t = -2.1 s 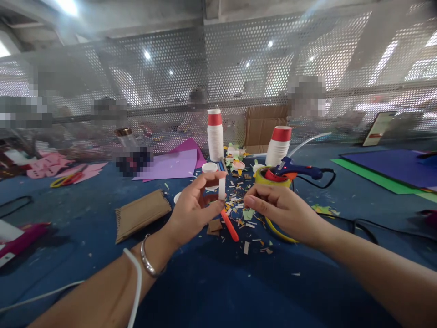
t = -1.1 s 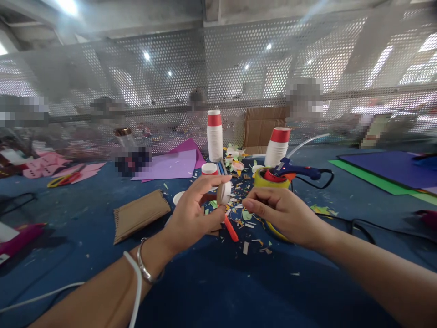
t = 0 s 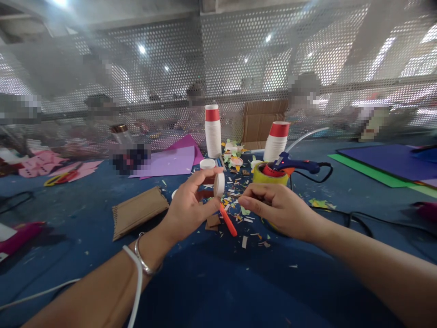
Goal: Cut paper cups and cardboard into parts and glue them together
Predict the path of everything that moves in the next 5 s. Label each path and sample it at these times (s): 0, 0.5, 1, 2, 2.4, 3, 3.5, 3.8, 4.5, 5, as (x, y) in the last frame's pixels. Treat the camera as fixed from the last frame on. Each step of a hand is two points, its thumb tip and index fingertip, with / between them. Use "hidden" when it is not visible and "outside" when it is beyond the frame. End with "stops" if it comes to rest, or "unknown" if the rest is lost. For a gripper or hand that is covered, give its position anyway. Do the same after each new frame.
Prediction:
white paper cup bottom: (219, 185) (219, 184) (221, 187) (216, 187) (226, 220) (228, 225) (228, 216) (225, 199) (227, 203) (228, 203)
left hand: (225, 199)/(226, 171) (224, 200)/(226, 172) (226, 203)/(229, 174) (224, 191)/(227, 187) (239, 216)/(236, 225) (244, 226)/(239, 227) (246, 218)/(236, 216) (236, 198)/(229, 199) (237, 207)/(233, 207) (239, 204)/(232, 204)
right hand: (237, 198)/(250, 212) (237, 199)/(249, 212) (238, 199)/(251, 213) (234, 202)/(250, 211) (235, 208)/(242, 212) (234, 214)/(246, 218) (241, 207)/(252, 212) (242, 193)/(247, 203) (238, 206)/(252, 210) (238, 202)/(250, 209)

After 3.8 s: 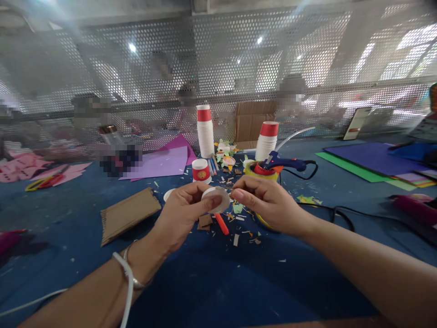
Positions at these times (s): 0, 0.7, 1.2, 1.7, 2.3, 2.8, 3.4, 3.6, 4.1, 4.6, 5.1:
white paper cup bottom: (215, 200) (217, 204) (218, 203) (216, 204) (213, 197) (222, 199) (222, 195) (213, 185) stops
small thin metal cutting tool: (236, 197) (235, 198) (234, 194) hidden hidden (245, 190) (239, 182) hidden hidden hidden hidden
left hand: (226, 198)/(219, 199) (227, 207)/(223, 207) (229, 204)/(223, 204) (228, 201)/(222, 204) (226, 205)/(221, 204) (221, 193)/(220, 198) (227, 207)/(216, 195) (221, 199)/(212, 174) (219, 201)/(217, 172) stops
right hand: (231, 193)/(237, 202) (228, 206)/(242, 209) (228, 202)/(240, 208) (227, 196)/(242, 209) (229, 186)/(238, 198) (228, 197)/(236, 201) (232, 188)/(236, 195) (231, 190)/(240, 203) (228, 194)/(244, 209) stops

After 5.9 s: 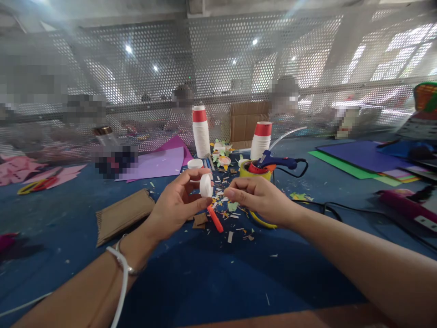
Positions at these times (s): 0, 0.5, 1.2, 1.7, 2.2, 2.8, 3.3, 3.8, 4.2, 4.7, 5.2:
white paper cup bottom: (206, 186) (206, 185) (206, 186) (203, 189) (204, 188) (206, 190) (206, 190) (207, 191) (206, 191) (199, 197) (210, 215)
left hand: (215, 200)/(211, 174) (215, 202)/(212, 175) (214, 201)/(209, 176) (211, 200)/(209, 177) (210, 198)/(210, 176) (211, 200)/(215, 180) (208, 200)/(215, 180) (213, 201)/(217, 180) (209, 201)/(216, 180) (213, 196)/(214, 200) (228, 218)/(221, 219)
right hand: (222, 191)/(236, 204) (220, 202)/(231, 209) (219, 203)/(233, 213) (218, 204)/(237, 212) (220, 197)/(237, 208) (220, 196)/(243, 207) (221, 196)/(242, 207) (222, 196)/(241, 208) (221, 197)/(243, 207) (220, 198)/(240, 203) (216, 211)/(227, 214)

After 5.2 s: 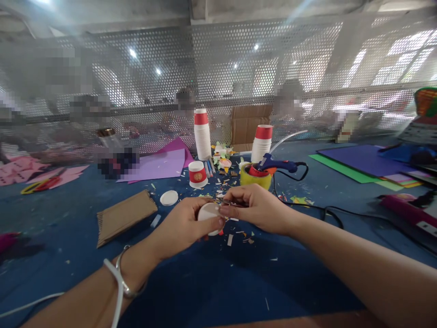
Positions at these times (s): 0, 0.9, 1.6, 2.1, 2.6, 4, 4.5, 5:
white paper cup bottom: (210, 217) (209, 218) (211, 221) (212, 211) (209, 201) (211, 209) (209, 205) (215, 206)
small thin metal cutting tool: (229, 202) (223, 203) (229, 194) (231, 188) (227, 198) hidden hidden (235, 191)
left hand: (228, 221)/(222, 221) (228, 216)/(220, 219) (229, 220)/(223, 220) (226, 211)/(219, 211) (220, 204)/(214, 206) (224, 209)/(215, 210) (223, 207)/(219, 200) (230, 223)/(227, 199)
right hand: (216, 214)/(227, 216) (217, 215)/(232, 219) (222, 213)/(230, 217) (224, 199)/(233, 207) (220, 203)/(227, 208) (222, 197)/(241, 211) (224, 187)/(235, 204) (221, 196)/(230, 203)

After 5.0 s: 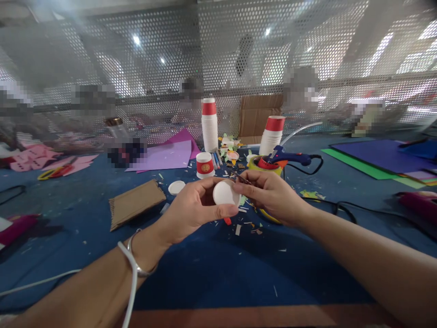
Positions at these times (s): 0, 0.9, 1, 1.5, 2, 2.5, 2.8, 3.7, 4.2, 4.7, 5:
white paper cup bottom: (226, 194) (230, 194) (228, 204) (229, 229) (229, 229) (229, 229) (230, 229) (217, 202) (230, 202) (227, 192) (226, 191)
white paper cup bottom: (176, 188) (182, 179) (182, 178) (184, 175) (225, 191) (231, 199) (233, 192) (230, 198) (230, 190) (230, 186) (228, 186)
small thin metal cutting tool: (246, 180) (249, 180) (244, 188) (245, 186) (247, 184) (250, 189) (253, 184) (248, 188) (247, 189) (245, 179) (246, 181)
left hand: (240, 212)/(237, 188) (200, 179)/(200, 172) (192, 183)/(193, 177) (190, 182)/(186, 168) (235, 203)/(222, 178) (233, 213)/(222, 196) (230, 224)/(223, 205) (221, 185)/(228, 183) (231, 192)/(237, 182) (237, 201)/(233, 175) (234, 200)/(233, 177)
right hand: (231, 185)/(239, 192) (232, 187)/(240, 191) (230, 195)/(238, 199) (229, 207)/(236, 212) (232, 187)/(241, 195) (238, 194)/(248, 199) (240, 188)/(249, 193) (238, 193)/(248, 197) (239, 194)/(248, 198) (236, 185)/(243, 189) (233, 187)/(237, 187)

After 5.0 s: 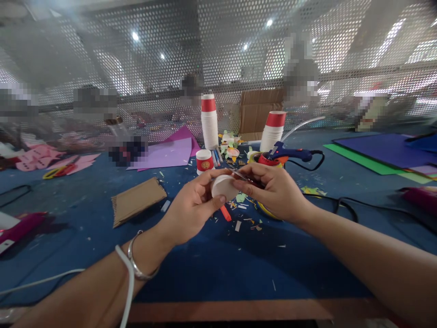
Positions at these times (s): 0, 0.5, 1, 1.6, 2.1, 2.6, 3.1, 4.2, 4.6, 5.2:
white paper cup bottom: (224, 189) (220, 189) (226, 184) (226, 184) (227, 192) (219, 181) (212, 173) stops
white paper cup bottom: (226, 183) (222, 183) (226, 181) (226, 181) (228, 190) (222, 181) (216, 172) stops
left hand: (233, 197)/(232, 174) (228, 193)/(225, 188) (224, 184)/(230, 171) (226, 190)/(231, 174) (218, 184)/(229, 175) (228, 198)/(225, 168) (219, 186)/(218, 159) (221, 188)/(222, 161) (221, 188)/(223, 161) (219, 189)/(219, 164)
right hand: (232, 184)/(236, 184) (230, 193)/(235, 183) (236, 184)/(239, 184) (236, 177)/(251, 188) (234, 186)/(239, 188) (239, 172)/(237, 179) (229, 191)/(233, 193) (229, 188)/(238, 196) stops

